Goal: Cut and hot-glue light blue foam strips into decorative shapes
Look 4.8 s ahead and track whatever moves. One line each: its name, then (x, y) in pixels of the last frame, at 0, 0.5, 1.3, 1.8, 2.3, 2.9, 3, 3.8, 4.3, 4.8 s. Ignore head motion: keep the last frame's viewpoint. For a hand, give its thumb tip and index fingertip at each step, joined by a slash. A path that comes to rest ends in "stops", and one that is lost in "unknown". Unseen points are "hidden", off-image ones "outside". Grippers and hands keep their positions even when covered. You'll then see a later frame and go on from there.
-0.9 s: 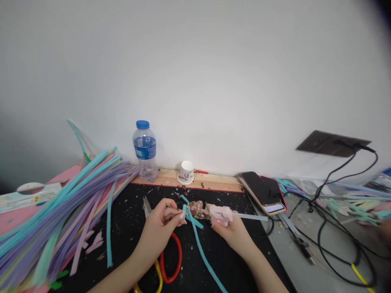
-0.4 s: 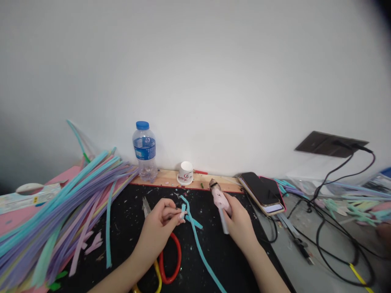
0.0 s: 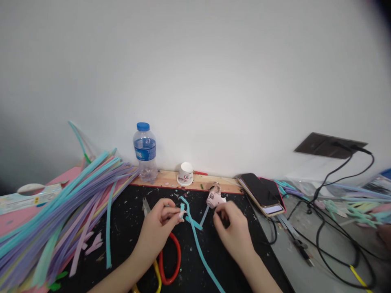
small light blue folded decoration: (182, 210) (180, 207) (189, 218) (191, 220) (190, 220) (191, 221) (191, 222) (192, 224) stops
long light blue strip: (201, 254) (203, 255) (229, 263) (228, 265) (232, 272) (231, 269) (232, 270) (231, 272) stops
left hand: (182, 213)/(176, 209) (180, 209)/(175, 201) (188, 221)/(192, 218) (188, 224)/(191, 221) (188, 225)/(192, 223) (189, 226)/(193, 224) (189, 226)/(193, 225) (189, 229)/(193, 228) (191, 228)/(193, 228) (190, 223)/(196, 226)
right hand: (215, 215)/(216, 215) (197, 242)/(199, 242) (207, 217)/(205, 229) (205, 220)/(204, 234) (203, 220)/(201, 233) (203, 222)/(200, 231) (203, 222)/(201, 232) (201, 225)/(198, 232) stops

